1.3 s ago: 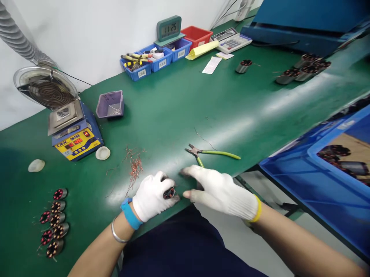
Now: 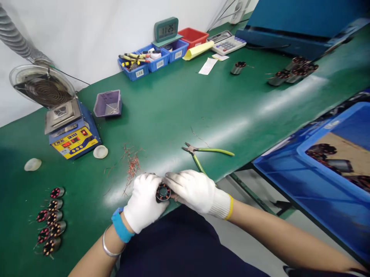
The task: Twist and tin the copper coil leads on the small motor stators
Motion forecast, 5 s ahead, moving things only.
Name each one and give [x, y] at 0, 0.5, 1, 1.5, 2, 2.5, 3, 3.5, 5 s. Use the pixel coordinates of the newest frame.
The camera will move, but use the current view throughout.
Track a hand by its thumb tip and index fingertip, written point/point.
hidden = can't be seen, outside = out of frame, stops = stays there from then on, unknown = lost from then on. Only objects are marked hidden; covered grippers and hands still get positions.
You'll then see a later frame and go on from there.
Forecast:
small motor stator with copper coils: [164, 192] [166, 199] [175, 208] [174, 204] [173, 207] [169, 190] [166, 183] [168, 185] [174, 189]
left hand: [164, 199]/[163, 183] [175, 204]/[169, 188] [178, 237]/[175, 228] [179, 238]/[176, 227] [168, 218]/[163, 212] [164, 197]/[177, 183] [168, 188]/[162, 164] [165, 189]/[166, 167] [169, 182]/[172, 185]
right hand: [172, 195]/[166, 182] [177, 196]/[181, 201] [186, 198]/[194, 204] [182, 201]/[194, 204] [179, 198]/[191, 204] [187, 206]/[188, 208] [181, 183]/[168, 165] [172, 175]/[163, 164] [196, 179]/[189, 159]

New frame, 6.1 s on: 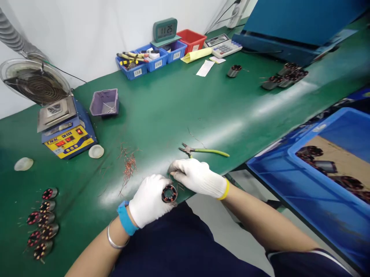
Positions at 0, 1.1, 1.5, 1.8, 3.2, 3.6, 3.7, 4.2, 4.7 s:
small motor stator with copper coils: [169, 194] [165, 187] [165, 188] [164, 188] [166, 212] [164, 205] [162, 202] [160, 195] [159, 189]
left hand: [174, 199]/[171, 194] [170, 192]/[164, 189] [170, 191]/[164, 189] [173, 198]/[164, 177] [174, 251]/[168, 243] unknown
right hand: [178, 173]/[174, 175] [180, 200]/[175, 196] [178, 190]/[178, 188] [177, 188]/[177, 193] [181, 211]/[191, 217] unknown

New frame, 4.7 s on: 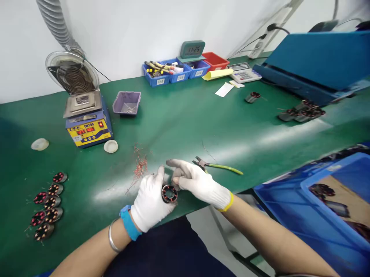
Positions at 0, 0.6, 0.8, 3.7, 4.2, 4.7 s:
small motor stator with copper coils: [169, 194] [171, 196] [169, 196] [177, 198] [170, 190] [170, 194]
right hand: [176, 180]/[169, 161] [190, 189]/[179, 170] [196, 188]/[188, 171] [186, 199]/[183, 194] [186, 193]/[177, 185] [182, 202]/[189, 203]

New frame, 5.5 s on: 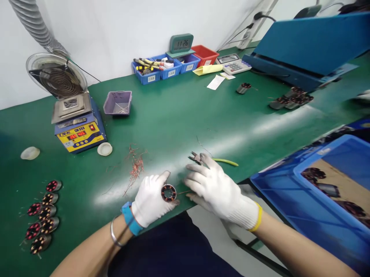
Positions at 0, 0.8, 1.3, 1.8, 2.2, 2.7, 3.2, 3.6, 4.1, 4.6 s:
small motor stator with copper coils: [168, 193] [171, 192] [171, 191] [174, 191] [165, 191] [164, 191] [161, 186] stops
green-handled cutting pliers: [207, 161] [207, 161] [207, 161] [207, 161] [207, 161] [207, 161] [207, 161] [207, 161] [206, 202] [196, 199]
left hand: [175, 196]/[169, 174] [162, 196]/[165, 198] [154, 204]/[152, 194] [157, 196]/[151, 185] [171, 195]/[167, 187] [168, 195]/[166, 187] [167, 185]/[164, 182] [165, 183]/[164, 182] stops
right hand: [186, 188]/[182, 185] [170, 195]/[165, 186] [172, 196]/[166, 187] [179, 201]/[174, 185] [195, 182]/[192, 183] [180, 185]/[175, 180] [205, 185]/[210, 152] [215, 170]/[211, 155] [211, 214]/[188, 197] [197, 210]/[186, 202]

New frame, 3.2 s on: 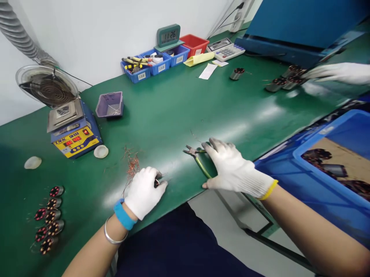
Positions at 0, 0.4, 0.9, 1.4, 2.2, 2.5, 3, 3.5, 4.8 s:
green-handled cutting pliers: [200, 156] [203, 154] [200, 193] [191, 191] [198, 184] [203, 188] [194, 190] [188, 181] [184, 174]
left hand: [163, 181]/[160, 178] [161, 179]/[160, 178] [160, 178]/[159, 177] [160, 178]/[159, 178] [152, 174]/[142, 167] [158, 180]/[157, 175] [160, 172]/[161, 177] [160, 173]/[161, 174] unknown
right hand: [202, 178]/[204, 144] [211, 162]/[206, 147] [203, 205]/[182, 191] [191, 203]/[181, 195] [191, 190]/[180, 177] [196, 196]/[184, 182] [186, 200]/[174, 186] [189, 189]/[176, 180] [243, 107]/[263, 103]

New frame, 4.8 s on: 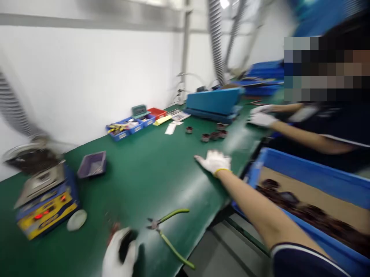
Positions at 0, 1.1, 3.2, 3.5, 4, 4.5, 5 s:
small motor stator with copper coils: hidden [151, 183] [171, 158] [162, 171] stops
green-handled cutting pliers: [166, 230] [166, 230] [166, 230] [166, 230] [166, 230] [206, 189] [206, 167]
right hand: [200, 155]/[213, 152] [147, 198]/[144, 183] [174, 157]/[176, 154] [184, 164]/[184, 148] [184, 158]/[189, 147] [207, 192]/[200, 177] [200, 175]/[200, 167]

